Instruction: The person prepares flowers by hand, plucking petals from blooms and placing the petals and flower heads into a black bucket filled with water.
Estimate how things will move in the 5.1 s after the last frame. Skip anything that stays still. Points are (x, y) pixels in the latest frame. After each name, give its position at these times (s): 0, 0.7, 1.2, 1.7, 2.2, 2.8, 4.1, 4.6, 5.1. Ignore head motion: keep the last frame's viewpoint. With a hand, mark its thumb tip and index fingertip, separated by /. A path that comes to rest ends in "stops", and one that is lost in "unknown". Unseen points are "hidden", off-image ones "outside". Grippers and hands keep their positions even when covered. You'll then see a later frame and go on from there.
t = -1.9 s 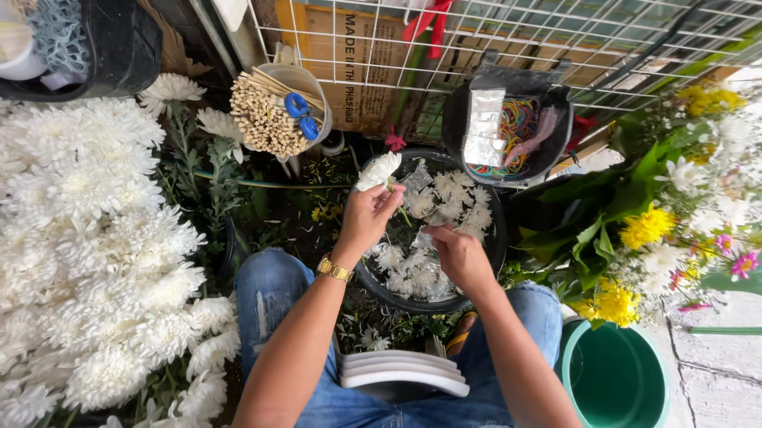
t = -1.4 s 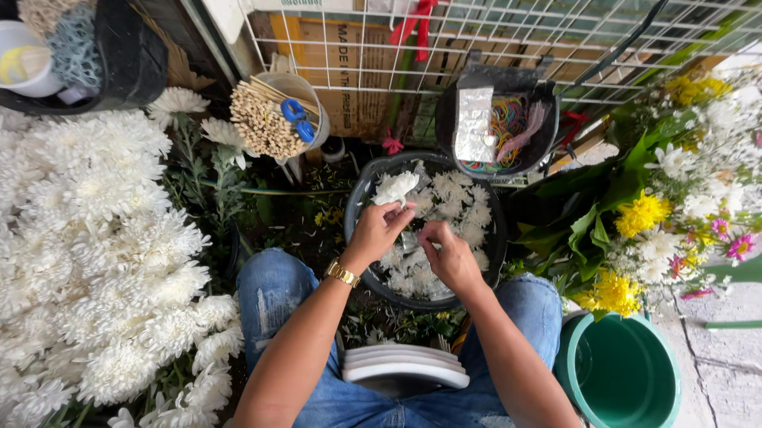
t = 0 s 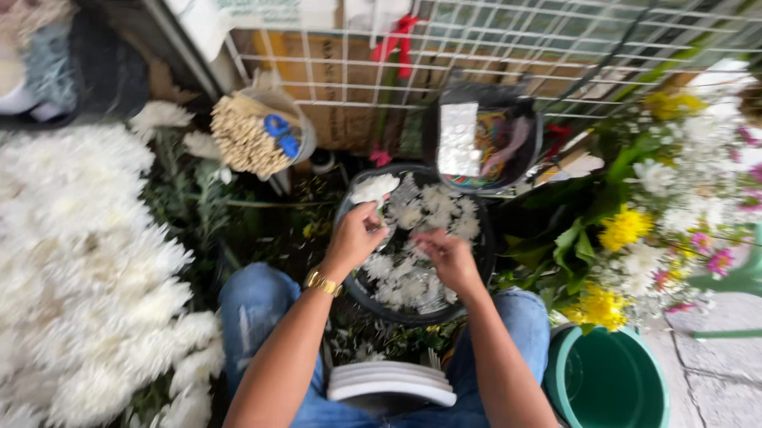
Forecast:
large white chrysanthemum: (374, 188) (393, 198) (402, 204) (413, 215) (364, 177) (329, 170) (351, 180) (335, 182) (344, 168)
wooden skewer: hidden hidden hidden (392, 279) (385, 243) (382, 237) (384, 236) (388, 238) (435, 260)
left hand: (385, 233)/(379, 210) (394, 243)/(393, 229) (393, 250)/(399, 231) (403, 261)/(415, 231) (389, 227)/(385, 186) (369, 213)/(357, 179) (375, 221)/(375, 202) (369, 217)/(363, 192) (395, 215)/(382, 181)
right hand: (417, 245)/(412, 234) (400, 244)/(401, 239) (401, 242)/(405, 238) (400, 249)/(396, 241) (423, 227)/(421, 227) (401, 246)/(400, 236) (414, 244)/(412, 228) (403, 244)/(404, 243) (379, 260)/(379, 264)

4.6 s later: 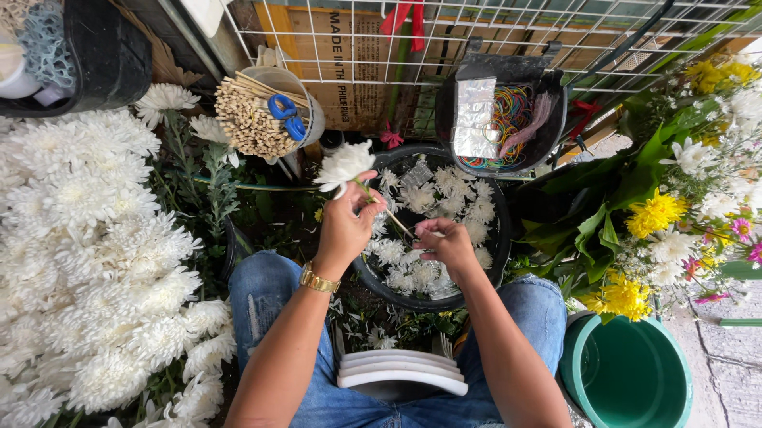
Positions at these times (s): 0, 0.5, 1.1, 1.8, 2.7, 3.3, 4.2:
large white chrysanthemum: (344, 166) (353, 152) (374, 163) (435, 209) (460, 203) (440, 186) (465, 210)
wooden skewer: (400, 225) (449, 248) (416, 225) (406, 292) (382, 280) hidden hidden
left hand: (379, 203)/(373, 177) (407, 201)/(393, 165) (405, 205)/(398, 173) (423, 266)/(432, 227) (420, 235)/(425, 245) (429, 241)/(433, 239) (436, 251)/(433, 241)
right hand: (415, 230)/(416, 228) (390, 248)/(390, 251) (387, 248)/(390, 254) (429, 245)/(429, 242) (429, 226)/(453, 210) (431, 227)/(433, 231) (423, 233)/(435, 222)

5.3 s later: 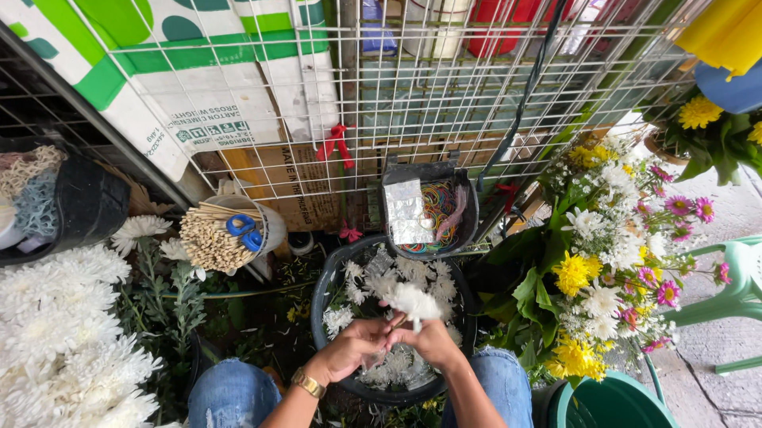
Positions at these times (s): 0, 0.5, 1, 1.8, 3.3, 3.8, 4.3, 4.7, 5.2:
large white chrysanthemum: (413, 302) (396, 294) (402, 290) (389, 270) (616, 375) (666, 407) (594, 393) stops
left hand: (387, 348)/(388, 344) (381, 319)/(388, 318) (384, 326)/(381, 325) (383, 315)/(381, 317) (360, 313)/(354, 286) (356, 315)/(351, 299) (346, 309)/(344, 295) (314, 300)/(312, 290) (306, 288)/(304, 281)
right hand: (386, 338)/(386, 327) (374, 319)/(386, 301) (377, 326)/(380, 315) (397, 292)/(418, 290) (586, 383)/(594, 369) (642, 424)/outside (626, 419)/(634, 410) (380, 352)/(374, 340) (372, 328)/(377, 329)

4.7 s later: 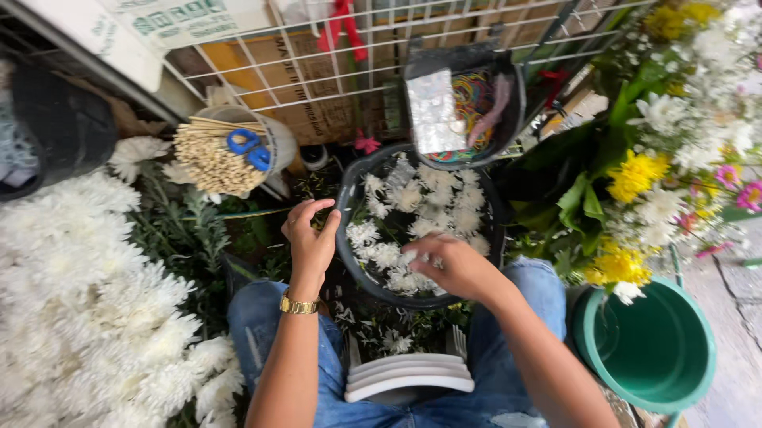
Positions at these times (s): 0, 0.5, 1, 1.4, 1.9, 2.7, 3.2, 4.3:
white chrysanthemum with loose petals: hidden hidden hidden (396, 210) (399, 210) (359, 161) (370, 180) (351, 172)
left hand: (335, 211)/(332, 200) (325, 199)/(323, 192) (335, 196)/(333, 189) (358, 205)/(355, 199) (369, 231)/(368, 242) (369, 209)/(368, 201) (357, 207)/(360, 197) (366, 220)/(365, 204)
right hand: (409, 261)/(402, 249) (396, 236)/(401, 237) (365, 210)/(366, 209) (390, 215)/(387, 204) (404, 226)/(402, 201) (416, 203)/(416, 191) (420, 201)/(419, 191) (413, 209)/(411, 197)

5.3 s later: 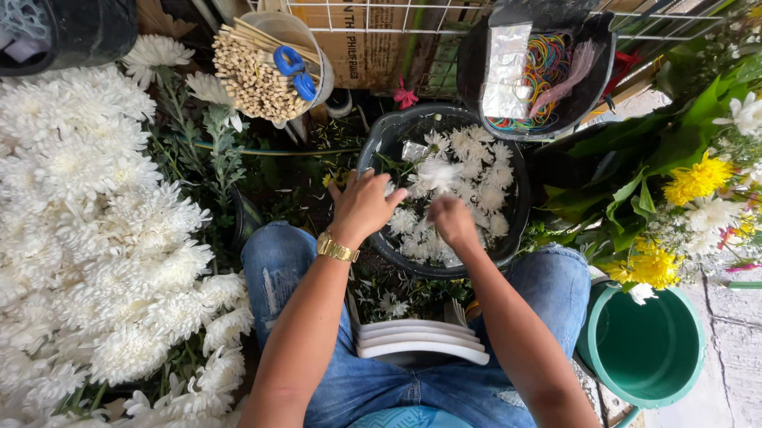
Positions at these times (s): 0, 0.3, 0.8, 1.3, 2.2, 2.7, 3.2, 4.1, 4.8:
white chrysanthemum with loose petals: (436, 176) (454, 160) (451, 174) (383, 174) (424, 157) (424, 165) (423, 171) (359, 141) (390, 81)
left hand: (404, 188)/(387, 178) (394, 185)/(384, 175) (417, 219)/(405, 191) (409, 182)/(411, 185) (392, 197)/(391, 217) (390, 202)/(391, 220) (393, 207)/(389, 226) (355, 170)/(365, 184) (389, 140)/(402, 137)
right hand: (430, 204)/(423, 217) (445, 187)/(429, 197) (428, 191)/(425, 190) (455, 175)/(452, 163) (437, 183)/(447, 176) (457, 174)/(458, 174) (437, 186)/(442, 181) (398, 229)/(397, 223) (418, 173)/(418, 171)

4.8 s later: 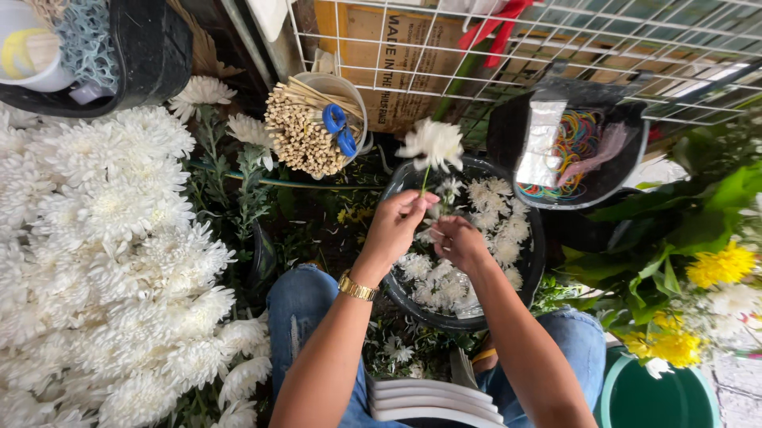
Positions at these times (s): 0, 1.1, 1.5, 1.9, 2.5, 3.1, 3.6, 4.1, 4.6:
white chrysanthemum with loose petals: (432, 144) (408, 172) (401, 200) (365, 195) (384, 190) (419, 185) (414, 205) (413, 193) (420, 167)
small white flower with stem: (449, 189) (462, 190) (456, 196) (451, 143) (451, 143) hidden hidden hidden hidden
left hand: (426, 199)/(438, 197) (417, 218)/(424, 222) (405, 240)/(406, 252) (374, 230)/(375, 251) (396, 229)/(391, 250) (397, 221)/(398, 241) (403, 225)/(398, 239) (402, 216)/(402, 235) (422, 221)/(406, 230)
right hand: (440, 222)/(440, 220) (447, 259)/(449, 257) (458, 255)/(452, 258) (428, 270)/(428, 271) (447, 187)/(460, 183) (431, 256)/(444, 259) (421, 270)/(425, 262) (392, 273)/(400, 268) (465, 230)/(463, 228)

